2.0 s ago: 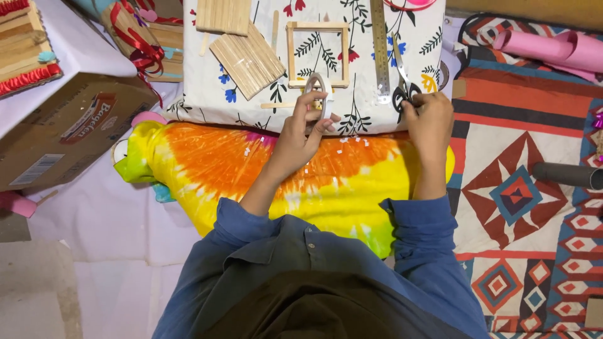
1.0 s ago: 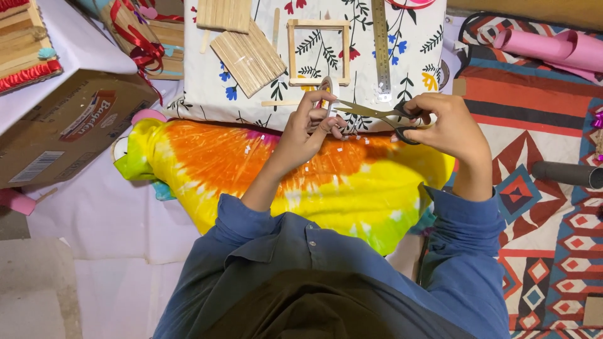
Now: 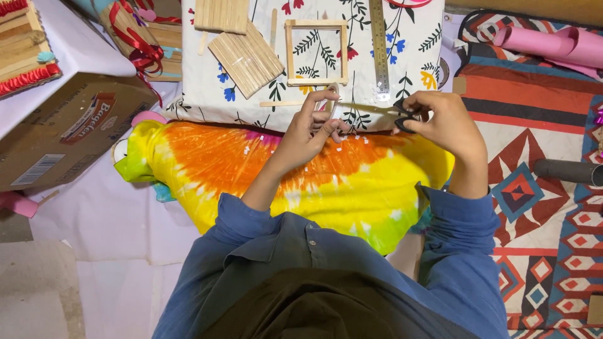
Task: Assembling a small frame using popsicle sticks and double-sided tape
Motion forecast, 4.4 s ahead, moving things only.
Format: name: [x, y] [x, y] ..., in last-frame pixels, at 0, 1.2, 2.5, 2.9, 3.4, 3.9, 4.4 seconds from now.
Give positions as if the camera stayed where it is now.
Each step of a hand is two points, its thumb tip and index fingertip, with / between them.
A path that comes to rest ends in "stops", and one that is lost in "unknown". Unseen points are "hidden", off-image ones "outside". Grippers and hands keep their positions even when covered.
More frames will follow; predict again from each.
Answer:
black-handled scissors: [387, 111] [400, 71] stops
white double-sided tape roll: [331, 102] [336, 105] [375, 82] stops
single wooden popsicle stick: [286, 104] [286, 104] [318, 99] [318, 109] [343, 80] [336, 77] [338, 79]
left hand: [335, 120]/[337, 99] [349, 128]/[347, 98] [303, 97]/[302, 97] [301, 101]/[302, 101] [302, 99]/[305, 97] stops
right hand: [406, 123]/[407, 107] [362, 114]/[383, 84] [316, 106]/[318, 96] [329, 108]/[329, 99] [319, 105]/[320, 103] [316, 99]/[320, 99] [318, 97]/[325, 92]

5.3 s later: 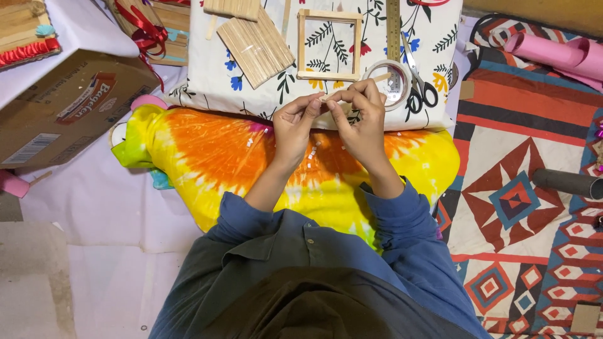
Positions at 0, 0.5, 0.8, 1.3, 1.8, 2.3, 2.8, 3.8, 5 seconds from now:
white double-sided tape roll: [387, 85] [387, 85] [387, 85] [387, 85] [387, 85] [382, 87] [352, 107] [342, 110] [341, 99]
single wooden popsicle stick: [353, 88] [355, 88] [357, 85] [334, 95] [318, 94] [309, 93] stops
left hand: [320, 100]/[323, 92] [320, 99]/[324, 94] [323, 102]/[325, 96] [310, 96]/[311, 93] [291, 89]/[292, 89] [288, 90]/[277, 78] [365, 140]/[357, 128] [341, 139]/[350, 129] [344, 129]/[353, 113]
right hand: [328, 100]/[330, 100] [329, 98]/[332, 99] [329, 97]/[333, 99] [332, 98]/[332, 95] [339, 100]/[336, 91] [384, 113]/[383, 103] [365, 129]/[358, 130] [363, 115]/[367, 113] [357, 111]/[362, 109]

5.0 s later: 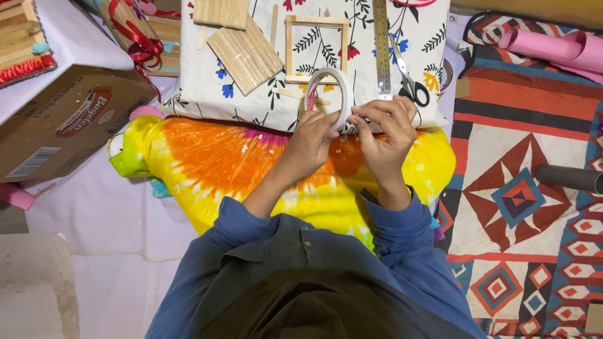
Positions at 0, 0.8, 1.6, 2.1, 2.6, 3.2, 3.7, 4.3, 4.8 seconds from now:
black-handled scissors: [405, 75] [405, 75] [407, 75] [407, 80] [392, 115] [382, 122] [385, 122] [432, 80] [409, 95]
white double-sided tape roll: [329, 99] [329, 98] [331, 96] [330, 98] [332, 100] [331, 102] [332, 106] [346, 93] [379, 71]
left hand: [338, 129]/[346, 113] [343, 127]/[346, 112] [332, 120]/[338, 95] [332, 117]/[338, 90] [331, 118]/[338, 92] [333, 120]/[340, 96] [334, 122]/[340, 95] [352, 120]/[356, 105] [375, 87]/[377, 69]
right hand: [349, 111]/[354, 109] [350, 112]/[358, 112] [418, 93]/[427, 83] [413, 105]/[422, 102] [407, 146]/[415, 122] [410, 141]/[407, 126] [411, 138]/[409, 126] [439, 106]/[446, 95] [423, 121]/[434, 108]

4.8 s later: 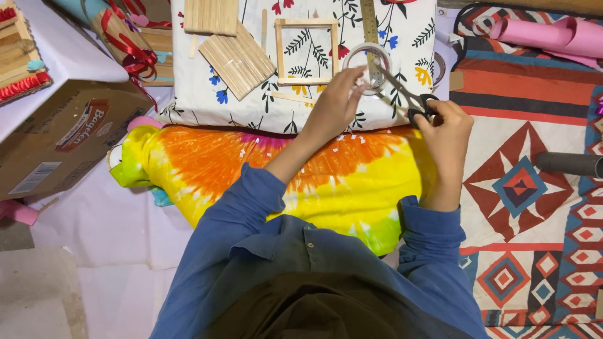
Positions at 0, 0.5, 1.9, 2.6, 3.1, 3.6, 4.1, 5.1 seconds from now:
black-handled scissors: [400, 91] [395, 98] [410, 78] stops
single wooden popsicle stick: [298, 99] [298, 99] [298, 106] [320, 113] [317, 109] [320, 78] [336, 79] [338, 81]
left hand: [365, 85]/[366, 67] [328, 98]/[330, 97] [301, 108]/[309, 96] [321, 113]/[321, 110] [300, 104]/[301, 103] [292, 95]/[294, 93] [310, 104]/[310, 100] [309, 104]/[309, 103]
right hand: [418, 117]/[428, 103] [406, 123]/[416, 111] [347, 103]/[346, 102] [325, 123]/[340, 89] [346, 107]/[358, 90] [341, 96]/[345, 95] [316, 101]/[319, 102] [314, 101]/[320, 103]

